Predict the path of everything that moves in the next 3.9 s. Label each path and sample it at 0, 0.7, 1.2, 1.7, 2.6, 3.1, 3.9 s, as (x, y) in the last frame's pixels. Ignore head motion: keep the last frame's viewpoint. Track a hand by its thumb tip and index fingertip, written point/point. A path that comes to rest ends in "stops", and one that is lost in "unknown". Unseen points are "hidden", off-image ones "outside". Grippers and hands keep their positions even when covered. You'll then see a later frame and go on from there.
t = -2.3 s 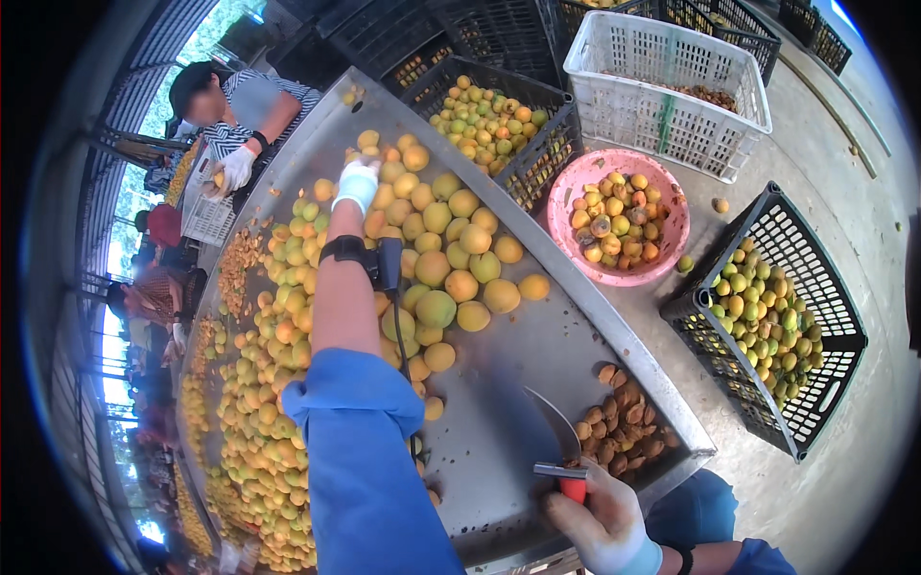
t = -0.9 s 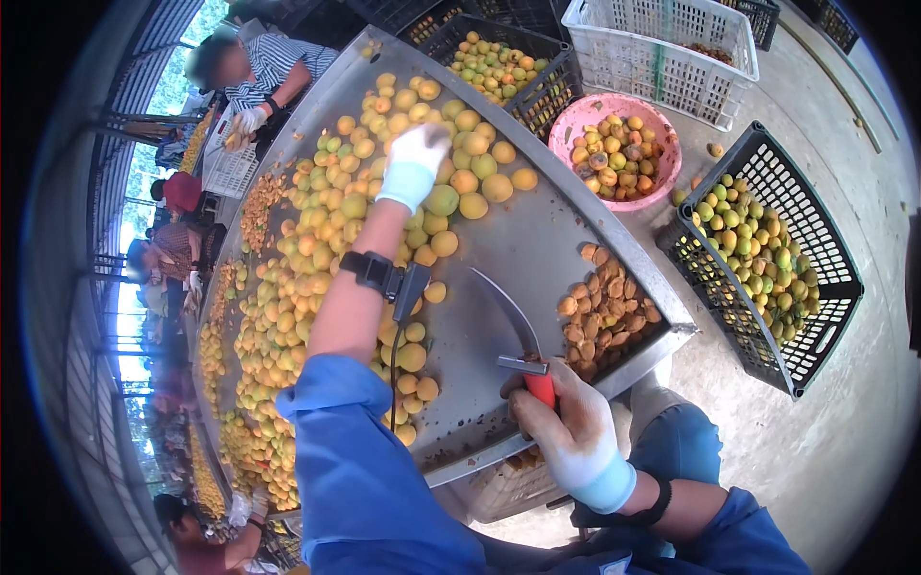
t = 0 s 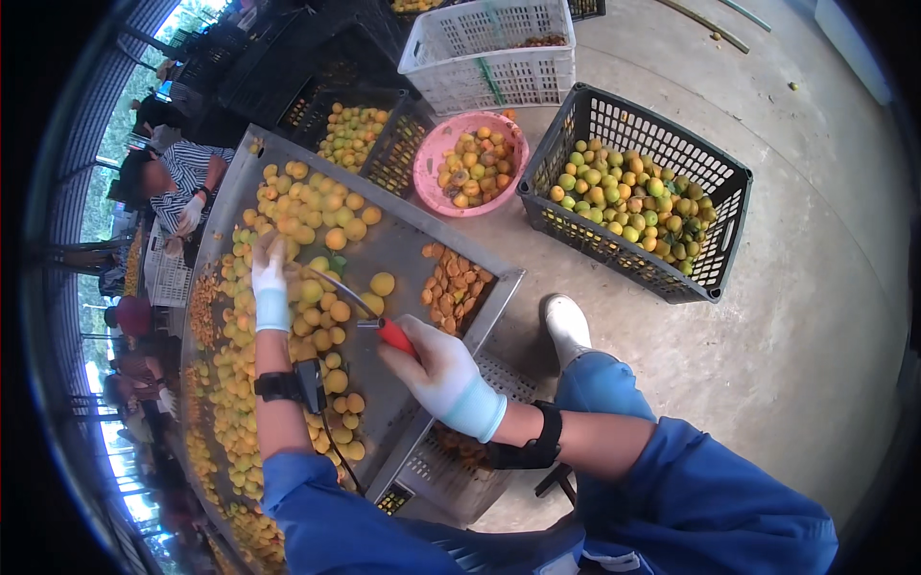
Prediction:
red-handled curved knife: (374, 321) (361, 378) (368, 448) (370, 449) (383, 461) (385, 462) (392, 440)
yellow apricot: hidden (383, 461) (359, 477) (334, 455) (337, 462) (346, 470) (348, 462)
left hand: (283, 255)/(269, 239) (356, 466)/(379, 449) (347, 487)/(353, 463) (344, 463)/(322, 445) (354, 466)/(323, 454) (345, 477)/(338, 458) (352, 466)/(341, 447)
right hand: (382, 355)/(392, 349) (369, 395)/(377, 373) (384, 464)/(393, 445) (376, 461)/(386, 450) (387, 472)/(396, 459) (389, 472)/(396, 458) (395, 451)/(396, 430)

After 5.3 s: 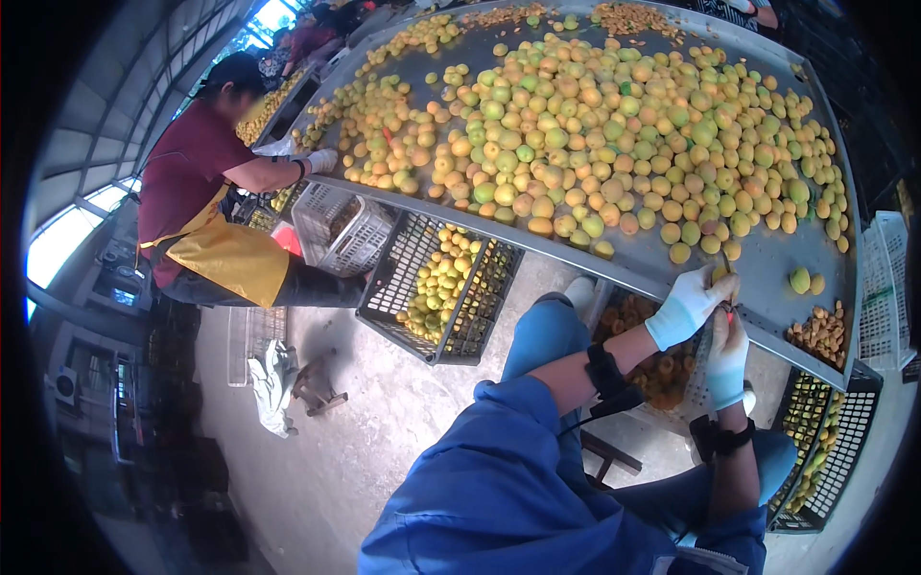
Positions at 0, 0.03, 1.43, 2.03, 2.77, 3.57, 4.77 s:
red-handled curved knife: (728, 305) (731, 306) (738, 302) (743, 319) (780, 326) (761, 313) (778, 354)
yellow apricot: (722, 276) (727, 278) (722, 307) (727, 327) (728, 305) (728, 302) (724, 284)
left hand: (734, 280)/(732, 289) (735, 280)/(732, 289) (715, 294)/(713, 293) (734, 312)/(733, 312) (715, 275)/(734, 296) (722, 293)/(726, 296) (728, 283)/(726, 264)
right hand: (719, 314)/(719, 310) (722, 314)/(718, 311) (720, 326)/(735, 306) (725, 330)/(741, 317) (761, 325)/(751, 313) (748, 321)/(745, 296) (756, 334)/(761, 319)

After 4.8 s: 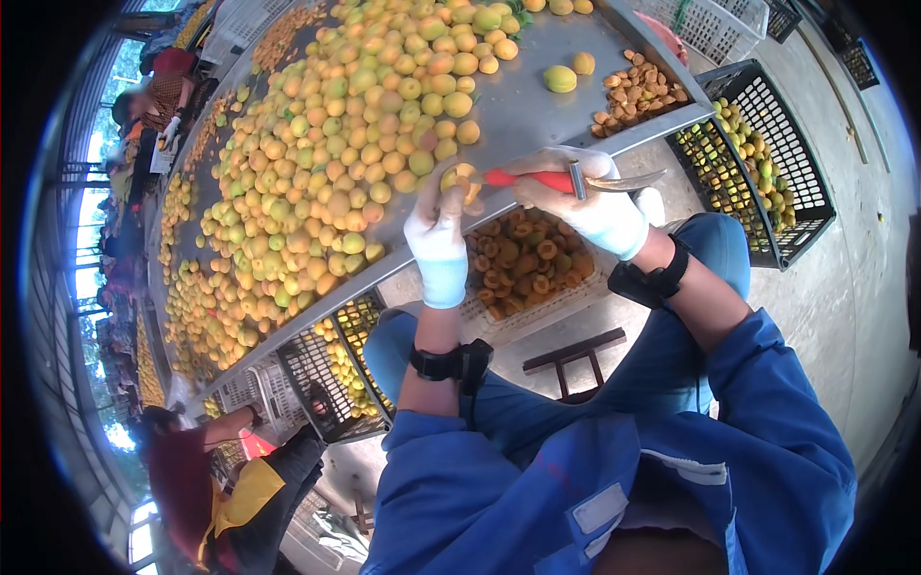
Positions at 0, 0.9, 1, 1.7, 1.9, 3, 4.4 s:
red-handled curved knife: (573, 181) (571, 168) (573, 163) (564, 147) (543, 159) (630, 83) (768, 115)
yellow apricot: (462, 183) (465, 186) (462, 186) (471, 180) (508, 186) (571, 119) hidden
left hand: (456, 183)/(452, 163) (443, 182)/(457, 171) (438, 181)/(458, 174) (438, 174)/(465, 173) (480, 173)/(507, 179) (573, 79)/(575, 94) outside
right hand: (528, 192)/(516, 176) (527, 173)/(515, 175) (529, 168)/(516, 172) (538, 155)/(536, 172) (519, 192)/(538, 168) (628, 73)/(617, 84) (756, 93)/(744, 109)

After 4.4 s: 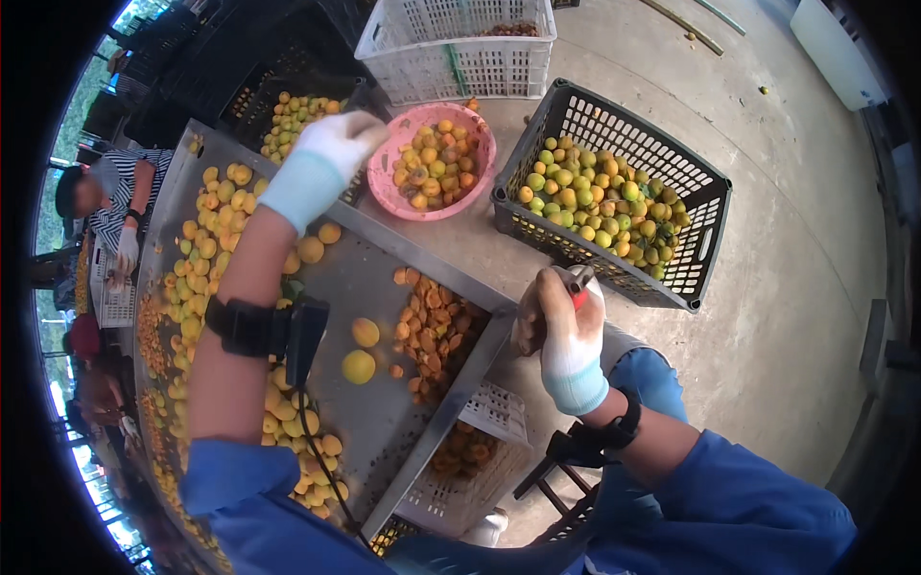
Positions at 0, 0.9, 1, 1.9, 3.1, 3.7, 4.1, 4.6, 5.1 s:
red-handled curved knife: (578, 287) (601, 198) (601, 192) (560, 174) (540, 174) (552, 193) (542, 190) (570, 199) (598, 162)
yellow-green apricot: hidden hidden hidden hidden (401, 127) (316, 128) hidden hidden hidden
left hand: (391, 140)/(386, 141) (480, 109)/(471, 102) (480, 109)/(471, 100) (471, 134)/(457, 124) (402, 113)/(417, 122) (321, 120)/(320, 127) (461, 142)/(470, 132) (508, 195)/(509, 191) (523, 139)/(527, 129)
right hand: (550, 267)/(541, 308) (563, 190)/(565, 189) (562, 183)/(565, 183) (516, 164)/(521, 158) (500, 167)/(505, 166) (509, 188)/(513, 184) (505, 188)/(505, 185) (526, 190)/(534, 182) (559, 154)/(564, 149)

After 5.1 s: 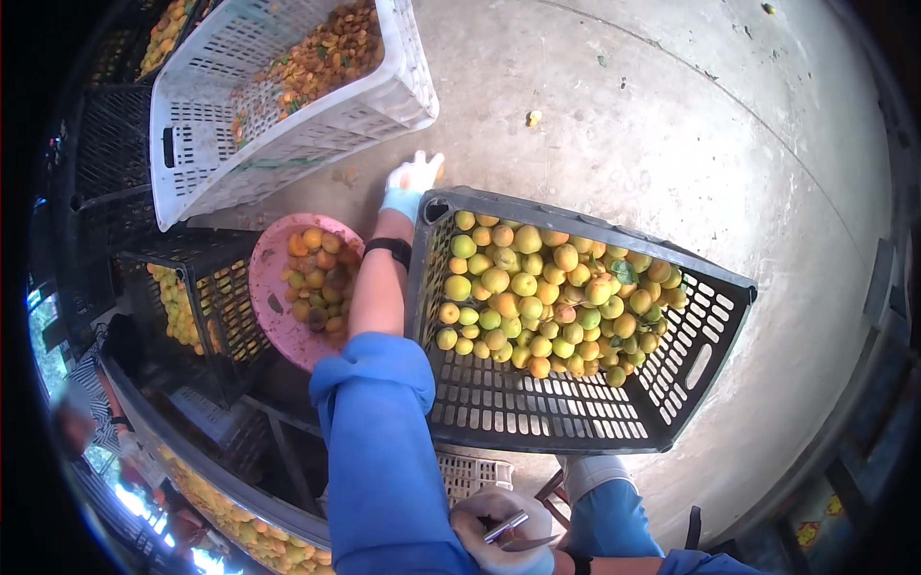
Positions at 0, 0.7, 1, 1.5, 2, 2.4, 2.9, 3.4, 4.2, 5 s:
red-handled curved knife: (507, 533) (470, 571) outside outside outside outside outside outside outside outside
green apricot: hidden (282, 301) (226, 365) outside outside outside outside outside outside outside
left hand: (432, 177)/(435, 153) (293, 273)/(307, 270) (211, 339)/(227, 324) outside outside outside outside outside outside outside
right hand: (453, 515)/(459, 506) (436, 560)/(437, 565) outside outside outside outside outside outside outside outside

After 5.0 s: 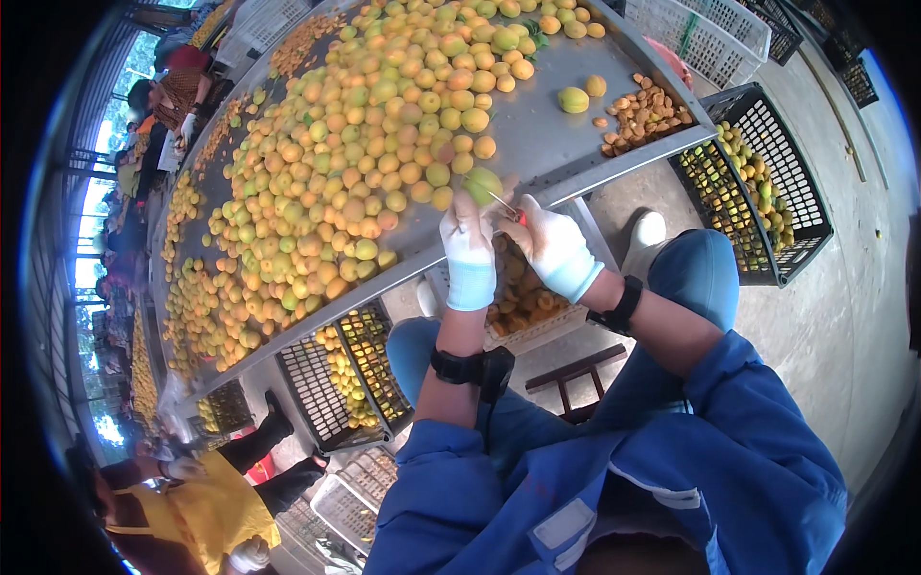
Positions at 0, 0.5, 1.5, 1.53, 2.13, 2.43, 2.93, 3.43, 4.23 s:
red-handled curved knife: (517, 214) (518, 208) (536, 206) (534, 205) (533, 199) (534, 198) (532, 195) (515, 204) (539, 162)
green apricot: (482, 187) (482, 185) (492, 181) (491, 178) (489, 179) (493, 180) (488, 182) (452, 176) (519, 188)
left hand: (455, 192)/(490, 178) (467, 181)/(479, 166) (463, 177)/(499, 178) (462, 176)/(497, 176) (467, 172)/(485, 167) (474, 177)/(497, 173) (503, 171)/(499, 175) (459, 169)/(453, 165) (531, 202)/(507, 181)
right hand: (503, 225)/(519, 211) (508, 221)/(523, 220) (523, 219)/(534, 203) (522, 218)/(533, 204) (521, 210)/(533, 207) (520, 209)/(532, 199) (522, 209)/(525, 199) (519, 204)/(536, 233) (524, 173)/(519, 191)

